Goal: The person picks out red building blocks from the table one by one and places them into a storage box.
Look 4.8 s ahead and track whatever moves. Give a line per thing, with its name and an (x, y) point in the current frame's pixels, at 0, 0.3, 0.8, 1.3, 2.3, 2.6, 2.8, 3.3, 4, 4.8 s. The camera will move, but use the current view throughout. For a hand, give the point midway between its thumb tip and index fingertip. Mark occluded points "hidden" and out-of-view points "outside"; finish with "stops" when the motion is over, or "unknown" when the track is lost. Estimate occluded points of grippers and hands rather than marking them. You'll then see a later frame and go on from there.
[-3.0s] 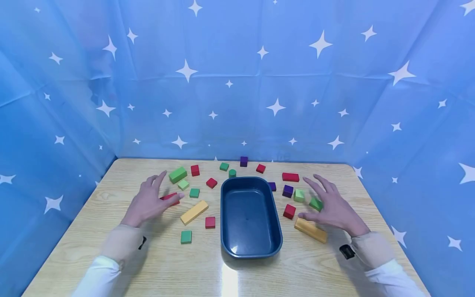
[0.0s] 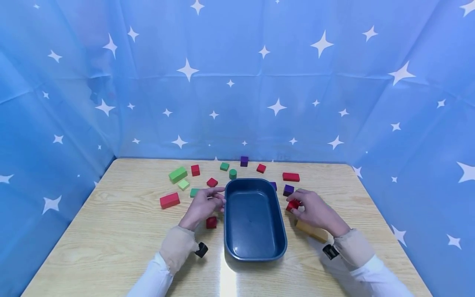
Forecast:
red cube block: (292, 205) (293, 199) (288, 189) (273, 181) (239, 192) (234, 196) (236, 197) stops
right hand: (296, 207) (296, 201) (291, 192) (276, 185) (241, 196) (237, 201) (238, 201) (237, 202) (241, 202) (257, 187)

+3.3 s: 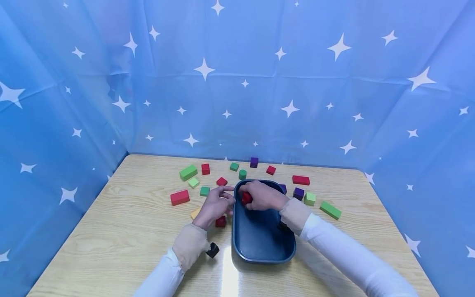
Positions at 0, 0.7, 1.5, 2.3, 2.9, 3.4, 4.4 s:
right hand: (247, 202) (252, 203) (268, 188) (296, 169) (302, 170) (300, 177) (304, 182)

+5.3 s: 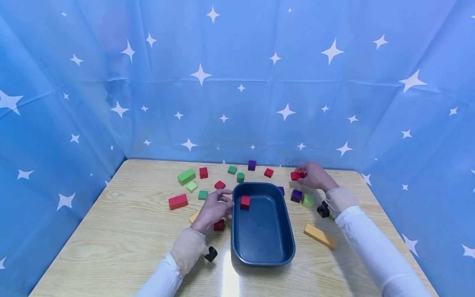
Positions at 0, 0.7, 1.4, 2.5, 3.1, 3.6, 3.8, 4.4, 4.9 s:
red rectangular block: (298, 176) (282, 176) (268, 183) (264, 203) (262, 205) (263, 207) stops
right hand: (302, 178) (286, 178) (271, 187) (270, 206) (269, 208) (268, 209) (267, 210) (267, 203) (270, 184)

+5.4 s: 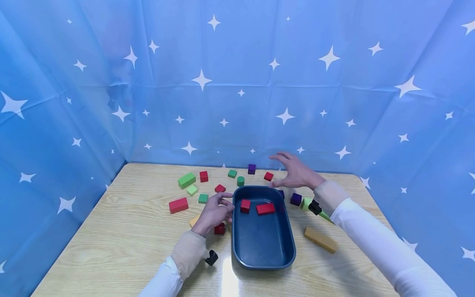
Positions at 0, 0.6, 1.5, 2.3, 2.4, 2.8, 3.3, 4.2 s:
flat red square block: (269, 177) (269, 177) (269, 177) (269, 177) (269, 176) (271, 176) (277, 170) (276, 178)
right hand: (276, 171) (273, 170) (269, 177) (272, 182) (273, 182) (275, 182) (280, 175) (278, 184)

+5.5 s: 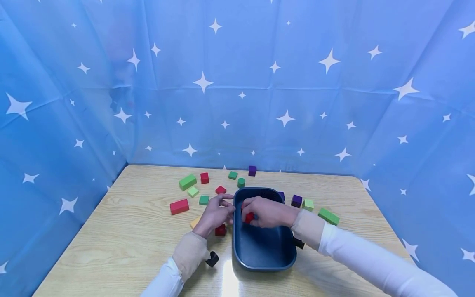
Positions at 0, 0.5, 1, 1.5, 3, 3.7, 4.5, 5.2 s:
flat red square block: (249, 218) (245, 225) stops
left hand: (239, 202) (239, 202) (239, 202) (239, 203) (239, 203) (239, 203) (239, 203) (236, 191)
right hand: (252, 224) (248, 232) (249, 232) (248, 229) (290, 191) (292, 202) stops

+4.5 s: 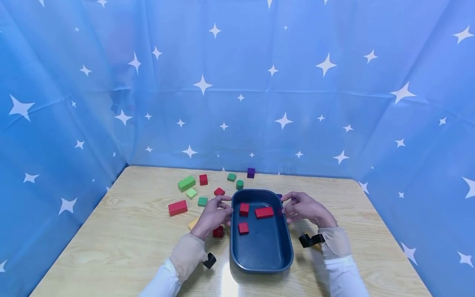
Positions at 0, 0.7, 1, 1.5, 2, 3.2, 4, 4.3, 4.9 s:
red cube block: (203, 180) (203, 180) (203, 180) (203, 180) (203, 180) (209, 178) (215, 174) (222, 172) (247, 188)
left hand: (237, 204) (234, 192) (230, 181) (225, 174) (219, 174) (211, 184) (219, 179) (226, 177) (250, 192)

